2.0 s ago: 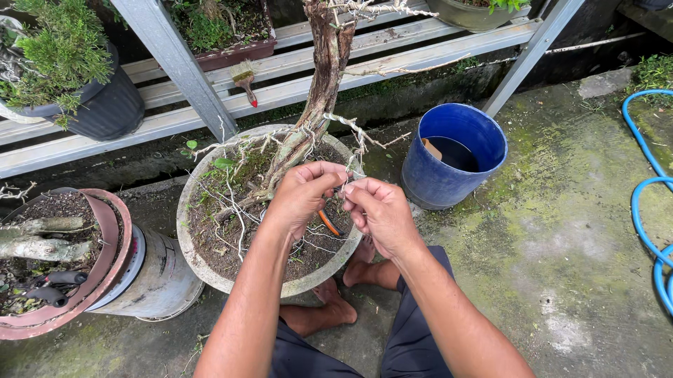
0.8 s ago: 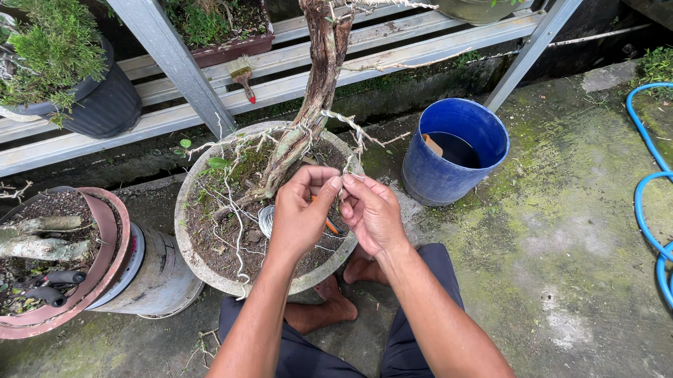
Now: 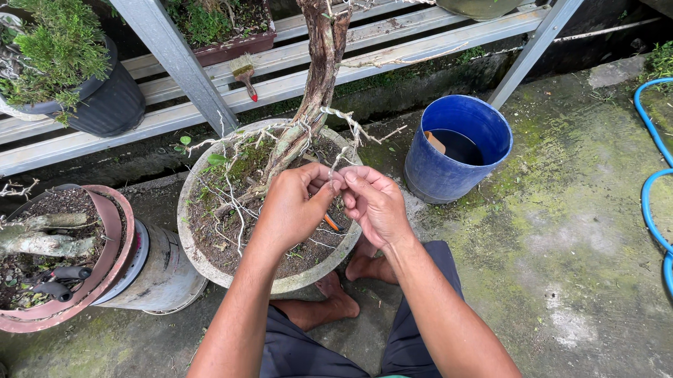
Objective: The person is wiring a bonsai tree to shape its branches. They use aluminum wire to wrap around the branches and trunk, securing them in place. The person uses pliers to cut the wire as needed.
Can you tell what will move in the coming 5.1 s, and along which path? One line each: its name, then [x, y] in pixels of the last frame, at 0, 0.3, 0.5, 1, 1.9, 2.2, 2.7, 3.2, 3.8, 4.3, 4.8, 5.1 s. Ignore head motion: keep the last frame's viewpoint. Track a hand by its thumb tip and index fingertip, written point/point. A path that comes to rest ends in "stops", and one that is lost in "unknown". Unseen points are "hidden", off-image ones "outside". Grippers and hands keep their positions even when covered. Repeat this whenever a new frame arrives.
thin silver wire strand: [336, 176] [342, 184] [338, 174] [339, 171] [340, 175] [342, 176] [339, 175] [342, 178] [343, 158] [357, 151] [370, 158] [371, 161]
left hand: [334, 186]/[342, 184] [331, 186]/[328, 166] [331, 181]/[336, 174] [327, 173]/[332, 177] [331, 183]/[328, 185] [328, 182]/[337, 188] [336, 187]/[331, 183] [333, 190]/[334, 190] [309, 137]/[334, 167] [350, 154]/[352, 142] [350, 162]/[355, 144] [350, 161]/[355, 142]
right hand: [348, 174]/[342, 172] [348, 175]/[362, 155] [341, 176]/[347, 146] [341, 171]/[339, 154] [339, 178]/[338, 163] [340, 179]/[339, 163] [341, 177]/[340, 162] [341, 179]/[340, 165] [379, 174]/[381, 166] [360, 157]/[357, 145] [375, 163]/[371, 156] [378, 168]/[373, 164]

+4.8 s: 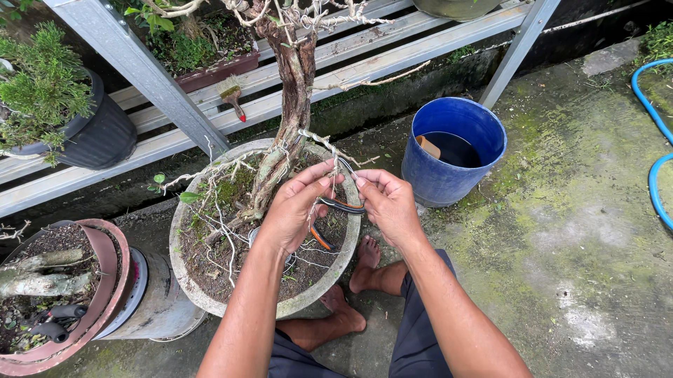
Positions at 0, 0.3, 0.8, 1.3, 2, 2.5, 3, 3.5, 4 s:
thin silver wire strand: [352, 175] [354, 179] [362, 189] [352, 183] [326, 153] [345, 154] [354, 172] [359, 122] [355, 163]
left hand: [329, 183]/[335, 163] [329, 182]/[335, 161] [331, 183]/[338, 160] [333, 184]/[335, 159] [342, 178]/[341, 162] [335, 178]/[334, 148] [328, 147]/[339, 144] [340, 151]/[343, 144] [342, 151]/[345, 143]
right hand: [357, 180]/[354, 173] [360, 186]/[356, 182] [361, 189]/[360, 188] [360, 193]/[352, 184] [333, 159]/[334, 166] [362, 156]/[364, 163] [381, 178]/[370, 179] [387, 105]/[383, 103] [370, 176]/[357, 172]

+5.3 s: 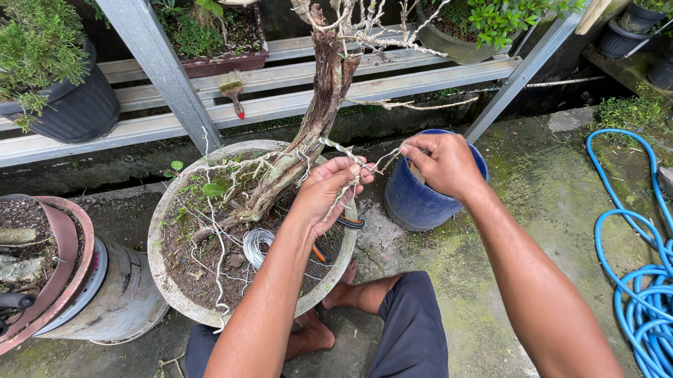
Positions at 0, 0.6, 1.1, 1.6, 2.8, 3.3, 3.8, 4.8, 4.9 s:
thin silver wire strand: [386, 158] [384, 191] [376, 171] [395, 182] [403, 196] [406, 190] [408, 185] [394, 183] [395, 183]
left hand: [360, 168]/[365, 161] [374, 176]/[369, 164] [372, 175]/[369, 166] [376, 179]/[368, 167] [394, 184]/[377, 168] [395, 185]/[378, 172] [392, 183]/[381, 171] [351, 197]/[350, 176] [316, 164]/[346, 174]
right hand: [405, 146]/[398, 144] [396, 208]/[392, 204] [384, 161]/[382, 164] [408, 194]/[404, 197] [412, 208]/[420, 219] [417, 181]/[423, 187] [413, 189]/[421, 165] [405, 183]/[403, 194] [406, 165]/[394, 190]

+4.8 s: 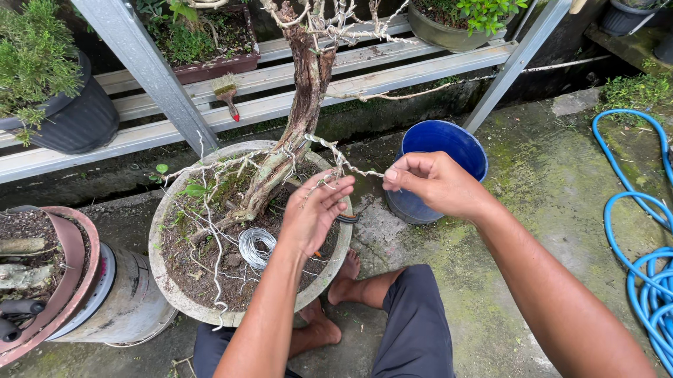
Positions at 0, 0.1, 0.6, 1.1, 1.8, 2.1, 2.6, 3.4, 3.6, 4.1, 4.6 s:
thin silver wire strand: [379, 174] [381, 174] [381, 170] [375, 166] [357, 165] [350, 161] [369, 177] stops
left hand: [337, 190]/[337, 170] [300, 160]/[332, 168] [329, 158]/[350, 160] [323, 155]/[350, 158] [327, 157]/[349, 159] [327, 155]/[350, 156] [325, 159]/[348, 159] [302, 158]/[334, 174] [306, 164]/[332, 181] [322, 181]/[332, 178] [328, 187]/[331, 184]
right hand: [388, 173]/[387, 185] [387, 156]/[379, 181] [374, 168]/[368, 180] [377, 176]/[371, 179] [363, 173]/[371, 177] [360, 168]/[367, 174] [431, 159]/[412, 185] [376, 189]/[360, 186] [354, 174]/[339, 166] [342, 161]/[331, 161] [343, 160]/[332, 162]

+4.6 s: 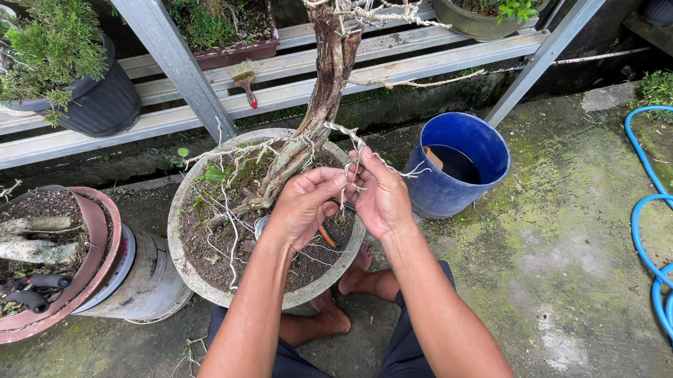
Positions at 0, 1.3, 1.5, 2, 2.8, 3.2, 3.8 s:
left hand: [348, 178]/[351, 175] [344, 175]/[354, 171] [347, 179]/[355, 176] [351, 181]/[354, 178] [348, 203]/[346, 193] [341, 200]/[339, 188] [334, 190]/[343, 184]

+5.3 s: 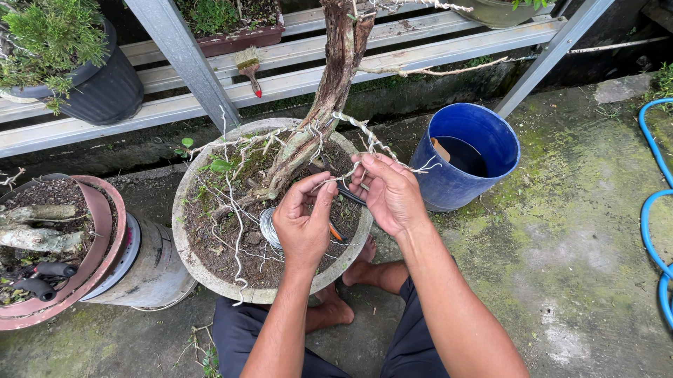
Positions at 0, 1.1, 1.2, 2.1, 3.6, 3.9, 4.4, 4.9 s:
left hand: [331, 185]/[326, 175] [328, 187]/[321, 178] [328, 190]/[322, 179] [340, 197]/[345, 195] [341, 193]/[324, 178] [286, 196]/[316, 200] [328, 149]/[345, 147] [339, 112]/[363, 119]
right hand: [363, 157]/[355, 155] [353, 161]/[357, 165] [353, 160]/[358, 165] [356, 161]/[358, 163] [376, 158]/[360, 163] [410, 169]/[399, 165] [404, 123]/[396, 129] [365, 140]/[365, 145]

